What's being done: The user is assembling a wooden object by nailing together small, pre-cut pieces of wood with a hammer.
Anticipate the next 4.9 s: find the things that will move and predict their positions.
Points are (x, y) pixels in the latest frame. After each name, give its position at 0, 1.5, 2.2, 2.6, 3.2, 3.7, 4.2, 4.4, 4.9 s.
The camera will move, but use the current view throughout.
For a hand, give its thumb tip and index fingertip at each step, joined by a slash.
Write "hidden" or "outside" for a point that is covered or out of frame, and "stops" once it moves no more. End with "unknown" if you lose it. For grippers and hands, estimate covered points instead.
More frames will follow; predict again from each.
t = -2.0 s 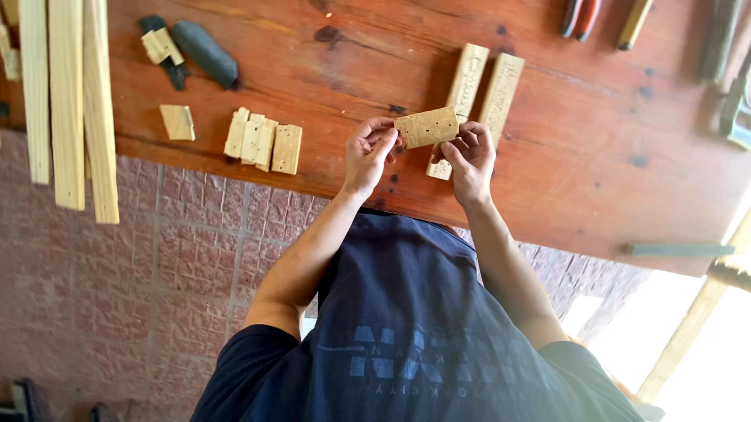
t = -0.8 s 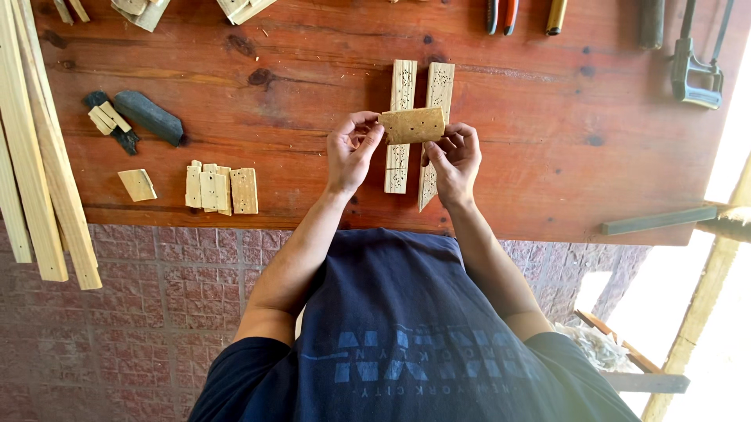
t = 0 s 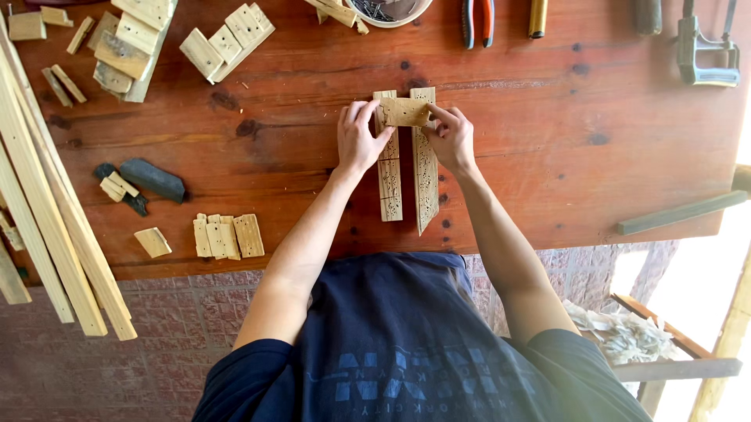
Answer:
left hand: (393, 128)/(380, 102) (397, 122)/(386, 90) (395, 122)/(387, 91) (394, 122)/(387, 90) (388, 87)/(379, 54) (408, 56)/(390, 17) (405, 50)/(391, 12) (402, 53)/(392, 15) (402, 59)/(391, 13)
right hand: (425, 126)/(431, 101) (418, 122)/(425, 82) (421, 120)/(424, 82) (418, 120)/(423, 83) (422, 92)/(428, 68) (393, 13)/outside outside outside outside

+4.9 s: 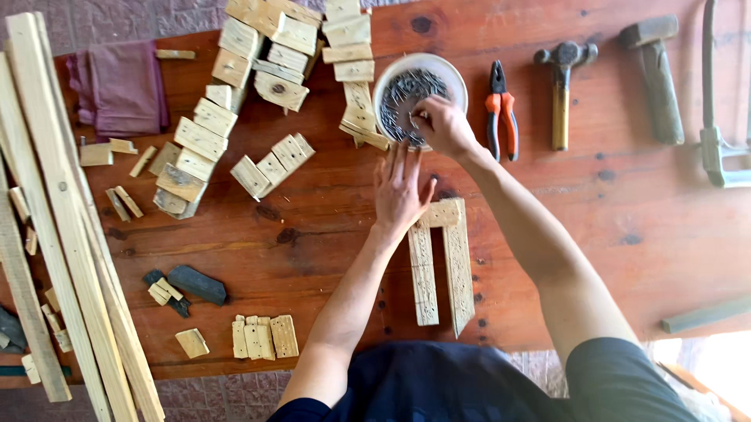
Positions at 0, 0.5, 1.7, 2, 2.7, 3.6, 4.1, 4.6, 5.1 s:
ball-peen hammer with yellow handle: (561, 91) (561, 91) (561, 91) (561, 91) (561, 91) (561, 91) (561, 91) (548, 119) (480, 225)
small steel nail: (412, 118) (472, 262) (479, 271) (475, 234) (456, 224) (459, 216) stops
left hand: (432, 184)/(421, 148) (461, 264)/(461, 261) (483, 275)/(474, 265) (467, 245)/(456, 227) (461, 234)/(453, 224) (459, 219)/(460, 221) (457, 218)/(461, 217) (458, 208)/(459, 209) (454, 217)/(455, 220)
right hand: (410, 128)/(409, 122) (480, 264)/(481, 259) (480, 272)/(481, 266) (473, 237)/(477, 224) (459, 221)/(458, 221) (487, 211)/(485, 199) (538, 112)/(586, 95) (543, 137)/(551, 146) (481, 264)/(487, 255)

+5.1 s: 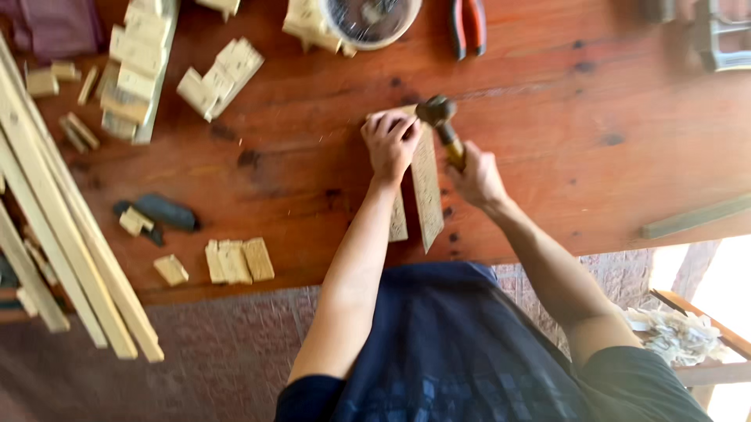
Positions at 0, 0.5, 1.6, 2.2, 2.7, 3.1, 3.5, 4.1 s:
left hand: (412, 118)/(412, 121) (414, 122)/(415, 123) (410, 120)/(412, 124) (411, 119)/(412, 122) (414, 123)/(413, 126) (415, 123)/(415, 126) (417, 121)/(415, 123) (417, 139)/(411, 126)
right hand: (446, 172)/(453, 162) (445, 162)/(455, 158) (440, 161)/(452, 159) (442, 160)/(453, 160) (442, 164)/(453, 162) (444, 162)/(453, 161) stops

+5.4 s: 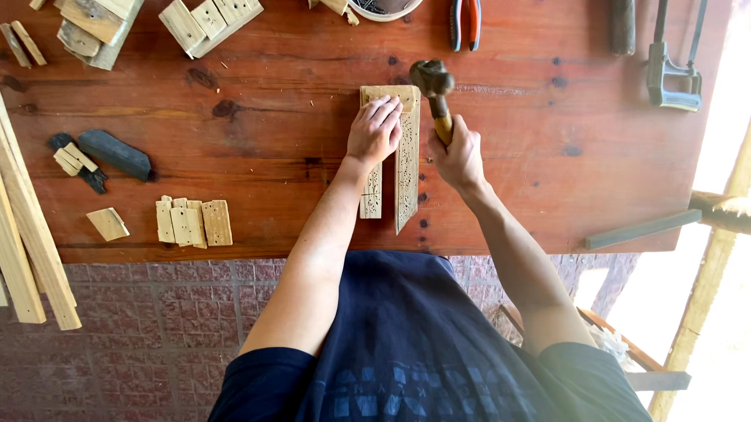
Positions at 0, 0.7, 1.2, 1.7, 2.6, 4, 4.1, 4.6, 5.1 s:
ball-peen hammer with yellow handle: (439, 108) (447, 150) (472, 123) (489, 95) (472, 130) stops
small steel nail: hidden hidden hidden hidden hidden outside (401, 45) (379, 91) (372, 92)
left hand: (398, 120)/(402, 107) (413, 122)/(414, 94) (440, 127)/(439, 102) (469, 135)/(473, 103) (372, 78)/(363, 61) (365, 47)/(349, 17) (354, 68)/(343, 49) (387, 115)/(376, 79) (385, 114)/(376, 84)
right hand: (433, 135)/(444, 138) (442, 175)/(447, 179) (466, 152)/(473, 135) (481, 123)/(498, 104) (428, 124)/(431, 106) (399, 4)/(390, 2) (403, 51)/(400, 38) (385, 90)/(386, 81) (375, 95)/(375, 89)

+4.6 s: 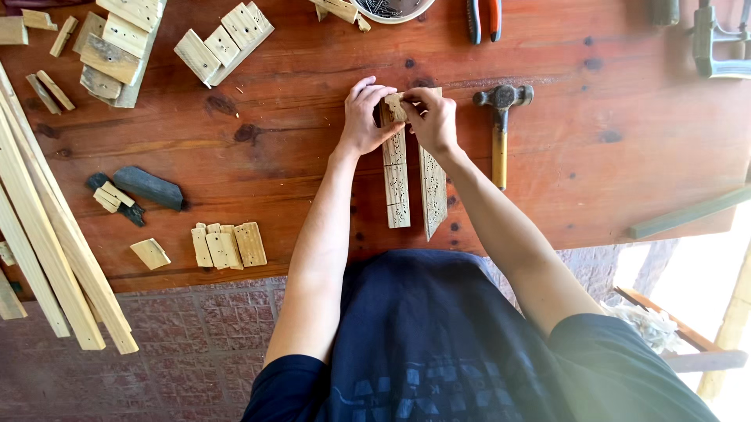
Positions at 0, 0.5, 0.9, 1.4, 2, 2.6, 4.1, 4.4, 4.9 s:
small wooden slat with holes: (410, 104) (411, 104) (411, 104) (410, 106) (412, 105) (430, 107) (411, 109) stops
ball-peen hammer with yellow handle: (500, 129) (500, 129) (500, 129) (500, 129) (500, 129) (500, 129) (417, 119) (418, 117) (413, 120)
small steel nail: (401, 101) (394, 102) (395, 103) (394, 106) (394, 110) hidden (394, 112) stops
left hand: (412, 125)/(397, 87) (410, 124)/(397, 92) (409, 128)/(397, 97) (405, 126)/(397, 91) (396, 128)/(397, 94) (467, 160)/(466, 134) (394, 111)/(393, 109) (395, 110)/(395, 109) (394, 113)/(392, 115)
right hand: (408, 99)/(408, 90) (398, 104)/(397, 98) (399, 108)/(396, 103) (397, 106)/(396, 103) (393, 113)/(392, 109) (472, 167)/(489, 145) (425, 151)/(436, 142) (429, 149)/(440, 140) (423, 151)/(436, 148)

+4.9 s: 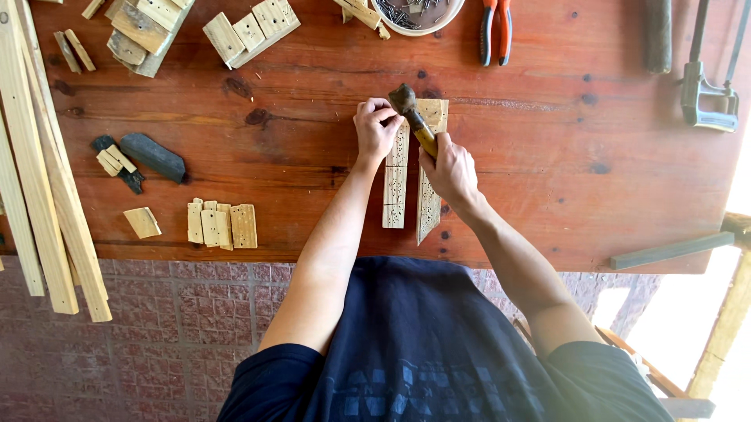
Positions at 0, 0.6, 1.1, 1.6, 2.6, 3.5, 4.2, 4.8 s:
ball-peen hammer with yellow handle: (418, 122) (431, 116) (426, 123) (423, 122) (471, 186) (486, 137) (479, 155) (479, 155)
left hand: (401, 115)/(399, 116) (410, 118)/(396, 97) (413, 122)/(399, 98) (413, 122)/(397, 101) (417, 116)/(416, 113) (371, 193)/(372, 186) (271, 262)/(269, 260) (197, 266)/(195, 261)
right hand: (424, 152)/(437, 151) (435, 145)/(446, 145) (434, 148)/(444, 147) (434, 152)/(447, 148) (463, 208)/(470, 202) (470, 165)/(482, 153) (361, 219)/(353, 222) (234, 242)/(231, 237)

